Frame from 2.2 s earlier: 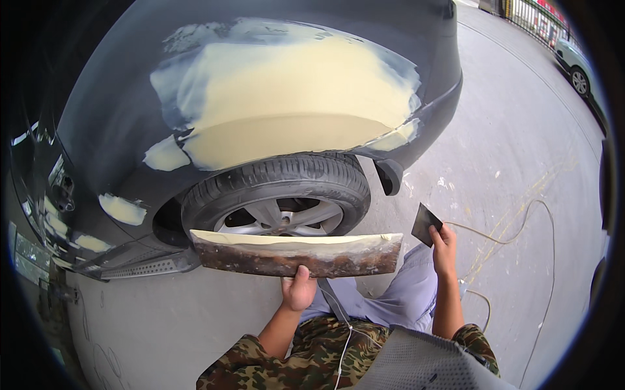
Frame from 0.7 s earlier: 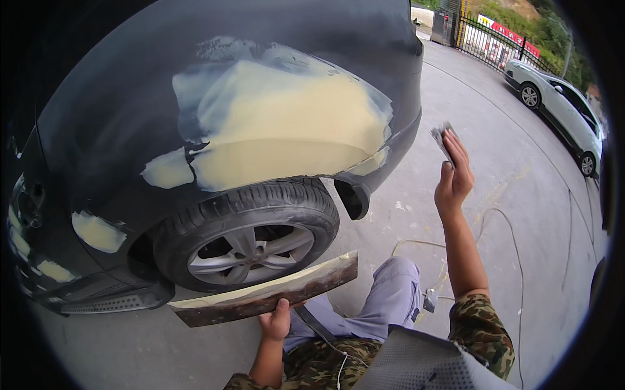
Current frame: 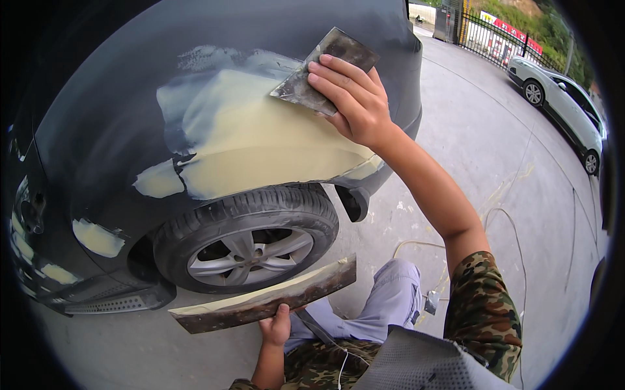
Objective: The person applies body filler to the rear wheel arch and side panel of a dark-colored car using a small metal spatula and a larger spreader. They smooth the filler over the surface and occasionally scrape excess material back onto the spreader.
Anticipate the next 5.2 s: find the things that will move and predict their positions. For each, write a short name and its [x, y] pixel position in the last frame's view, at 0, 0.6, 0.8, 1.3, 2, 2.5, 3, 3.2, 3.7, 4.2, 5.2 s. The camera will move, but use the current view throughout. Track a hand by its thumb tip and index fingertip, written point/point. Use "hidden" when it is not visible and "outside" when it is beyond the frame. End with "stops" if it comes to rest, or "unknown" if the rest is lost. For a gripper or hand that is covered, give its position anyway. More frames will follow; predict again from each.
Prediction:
long rusty metal spreader: [266, 300] [274, 293] [279, 291] [296, 273] [291, 300] [257, 312] [266, 306] [241, 317] [186, 333] [207, 317] [199, 326]
medium gray metal spatula: [324, 72] [386, 111] [399, 125] [408, 202] [409, 267] [432, 253] [426, 259] [424, 251] [339, 204] [365, 249] [269, 188]
left hand: [283, 306]/[271, 286] [291, 301]/[284, 281] [295, 299]/[288, 279] [288, 286]/[292, 263] [306, 307]/[306, 284] [277, 319]/[273, 298] [286, 313]/[288, 299] [257, 323]/[249, 303] [196, 338]/[184, 318] [215, 328]/[203, 305] [204, 335]/[188, 315]
right hand: [317, 106]/[314, 76] [379, 132]/[381, 111] [392, 142]/[395, 123] [439, 194]/[407, 190] [417, 268]/[406, 262] [433, 263]/[433, 251] [422, 267]/[427, 254] [413, 255]/[420, 240] [332, 226]/[326, 200] [358, 261]/[356, 242] [263, 209]/[253, 188]

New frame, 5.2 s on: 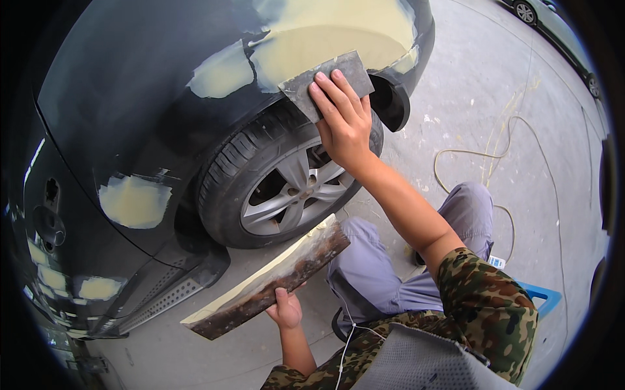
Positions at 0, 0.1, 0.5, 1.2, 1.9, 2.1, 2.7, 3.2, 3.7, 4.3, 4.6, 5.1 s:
long rusty metal spreader: [270, 281] [271, 281] [277, 270] [270, 263] [306, 250] [309, 253] [325, 246] [334, 241] [346, 244] [374, 177] [375, 177] [358, 189]
medium gray metal spatula: [327, 86] [328, 95] [361, 166] [400, 184] [389, 183] [386, 186] [371, 203] [364, 205] [371, 200] [503, 205] [541, 226] [537, 223]
left hand: [279, 288]/[256, 272] [278, 289]/[257, 272] [274, 283]/[265, 259] [263, 272]/[266, 249] [321, 253]/[304, 226] [336, 247]/[326, 223] [369, 243]/[363, 229] [369, 235]/[367, 221] [365, 216]/[368, 202] [373, 196]/[371, 192] [370, 192]/[369, 195] [352, 210]/[348, 215]
right hand: [322, 113]/[312, 86] [325, 123]/[314, 98] [386, 161]/[358, 154] [404, 179]/[399, 182] [400, 167]/[399, 177] [395, 171]/[394, 182] [374, 184]/[386, 200] [367, 186]/[379, 202] [382, 180]/[386, 194] [520, 205]/[514, 202] [551, 233]/[548, 226] [546, 227]/[544, 224]

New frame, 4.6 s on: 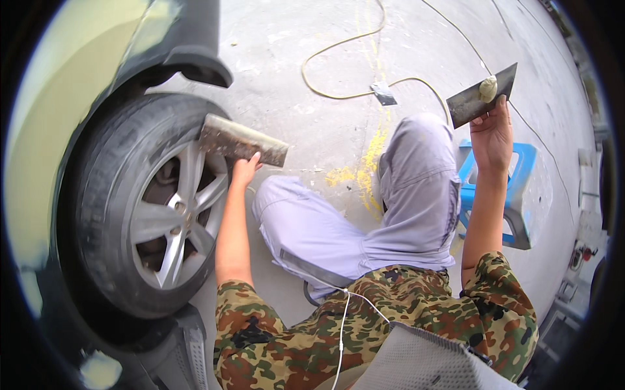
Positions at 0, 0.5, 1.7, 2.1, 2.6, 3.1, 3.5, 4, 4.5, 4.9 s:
long rusty metal spreader: [244, 142] [242, 160] [223, 144] [223, 144] [223, 144] [223, 144] [223, 144] [223, 144] [232, 145] [244, 145]
medium gray metal spatula: [482, 96] [469, 85] [443, 79] [316, 41] [264, 125] [234, 142] [203, 178] [199, 213] [195, 237] [190, 217]
small square dark metal spatula: [384, 94] [384, 94] [363, 85] [314, 99] [226, 160] [216, 200] [234, 216] [205, 229] [201, 254] [206, 229]
left hand: [257, 153]/[258, 155] [256, 177]/[257, 183] [365, 94]/[362, 89] [297, 115]/[295, 100] [218, 181]/[212, 167] [215, 214]/[206, 203] [235, 227]/[222, 213] [209, 239]/[196, 226] [208, 263]/[195, 251] [210, 247]/[200, 238]
right hand: [503, 101]/[494, 93] [485, 86]/[479, 83] [463, 82]/[456, 78] [347, 47]/[331, 44] [282, 124]/[267, 118] [241, 129]/[242, 133] [214, 165]/[211, 163] [210, 195]/[212, 209] [223, 127]/[217, 112] [237, 123]/[229, 117]

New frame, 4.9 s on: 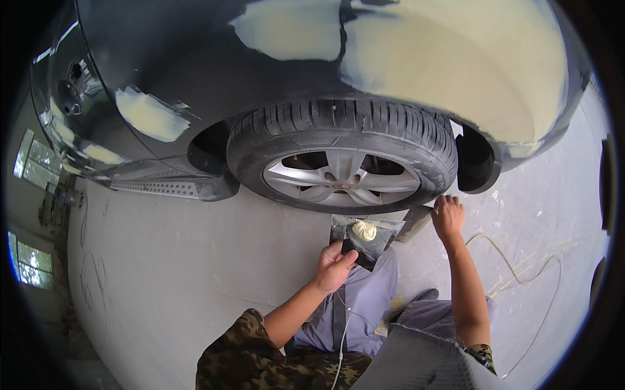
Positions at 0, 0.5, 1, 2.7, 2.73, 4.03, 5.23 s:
long rusty metal spreader: [414, 222] [430, 273] [446, 298] [110, 278] [111, 279] [158, 199] [147, 200]
medium gray metal spatula: [376, 225] [303, 293] [81, 337] [43, 240] [43, 238] [115, 211] [122, 217]
small square dark metal spatula: [366, 243] [341, 315] [89, 356] [42, 247] [42, 245] [111, 216] [118, 221]
left hand: [353, 254]/[358, 241] [311, 348]/[317, 332] [96, 371]/[91, 358] [40, 254]/[42, 244] [40, 251]/[42, 241] [110, 221]/[109, 211] [116, 227]/[119, 218]
right hand: [433, 212]/[437, 203] [452, 265]/[455, 264] [489, 296]/[492, 292] [112, 290]/[115, 290] [112, 291]/[116, 292] [161, 191]/[164, 186] [126, 175]/[118, 169]

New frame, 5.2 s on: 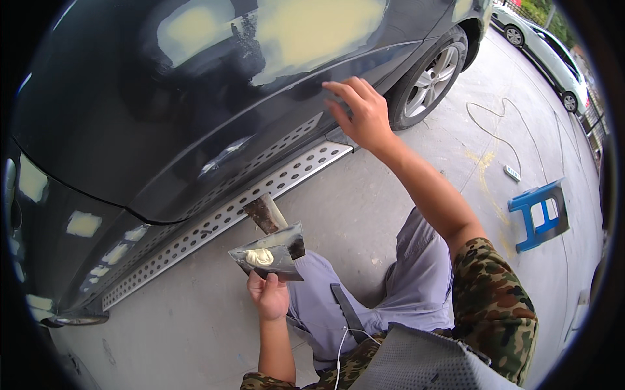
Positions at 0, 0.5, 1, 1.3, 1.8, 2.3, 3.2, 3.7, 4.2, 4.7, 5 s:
medium gray metal spatula: [277, 244] [296, 258] [320, 243] [324, 237] [319, 236] [351, 191] outside [389, 22] [371, 142] [357, 167] [345, 188]
small square dark metal spatula: [268, 263] [292, 284] [316, 271] [322, 266] [315, 263] [350, 219] [379, 230] [373, 231] [326, 203] [323, 204] [328, 198]
left hand: [272, 277]/[265, 257] [300, 293]/[283, 276] [327, 283]/[311, 264] [331, 278]/[317, 259] [325, 274]/[311, 256] [352, 235]/[342, 212] [380, 244]/[369, 218] [376, 250]/[363, 222] [331, 226]/[330, 213] [330, 217]/[318, 205] [335, 213]/[316, 197]
right hand: [331, 105]/[328, 89] [311, 94]/[307, 83] [330, 105]/[327, 90] [254, 94]/[232, 56] [306, 45]/outside [388, 130]/[380, 117] outside [391, 16]/[390, 11] [382, 125]/[368, 123] [378, 172]/[368, 164] [363, 191]/[350, 188]

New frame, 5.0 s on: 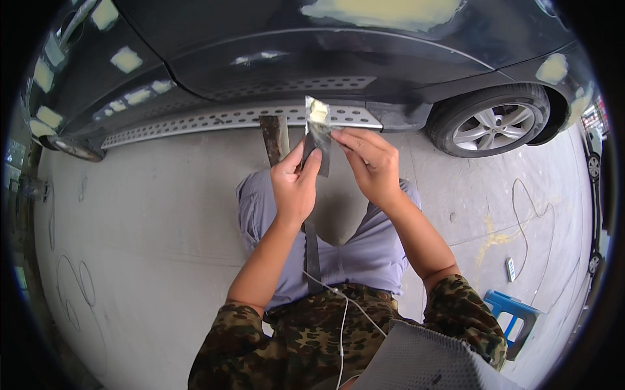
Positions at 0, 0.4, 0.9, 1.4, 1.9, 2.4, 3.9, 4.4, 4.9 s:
medium gray metal spatula: [333, 134] [374, 131] [391, 108] outside outside [350, 2] [360, 31] outside outside
small square dark metal spatula: [317, 136] [261, 142] [247, 174] [254, 181] [251, 180] [252, 179] stops
left hand: [313, 150]/[308, 130] [255, 160]/[258, 148] [243, 184]/[245, 176] [248, 189]/[249, 180] [246, 190]/[247, 179] [247, 189]/[249, 178] [247, 187]/[249, 177] [245, 188]/[247, 178] [247, 184]/[250, 174]
right hand: [349, 148]/[336, 134] [381, 128]/[374, 117] [396, 109]/[394, 97] outside outside [331, 18]/[324, 9] [347, 50]/[336, 38] [415, 9]/outside [423, 5]/outside

